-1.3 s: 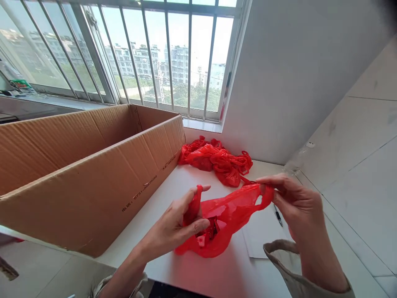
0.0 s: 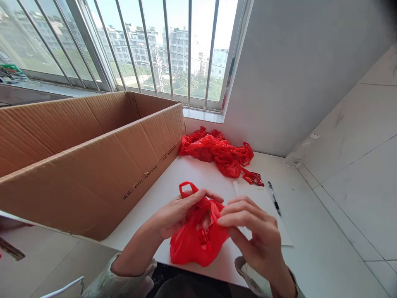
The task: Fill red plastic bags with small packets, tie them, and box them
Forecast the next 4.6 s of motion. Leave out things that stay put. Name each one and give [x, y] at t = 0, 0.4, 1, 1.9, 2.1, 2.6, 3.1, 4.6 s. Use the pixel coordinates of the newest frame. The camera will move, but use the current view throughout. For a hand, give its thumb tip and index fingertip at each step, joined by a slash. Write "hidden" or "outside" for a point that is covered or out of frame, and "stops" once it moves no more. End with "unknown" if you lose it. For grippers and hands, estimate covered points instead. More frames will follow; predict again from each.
red plastic bag with small packets: [197, 236] [210, 241] [208, 240] [209, 238] [205, 233] [203, 236] [196, 242] [200, 236]
left hand: [211, 190]/[220, 203] [210, 219]/[208, 235] [201, 221]/[196, 224] [179, 208]/[178, 241] [176, 212]/[173, 242] [191, 213]/[189, 236] [202, 223]/[200, 232] [195, 223]/[200, 234]
right hand: [227, 226]/[218, 228] [223, 212]/[206, 194] [223, 212]/[216, 217] [225, 199]/[232, 212] [224, 198]/[231, 210] [214, 196]/[221, 206] [194, 234]/[189, 240] [199, 212]/[192, 209]

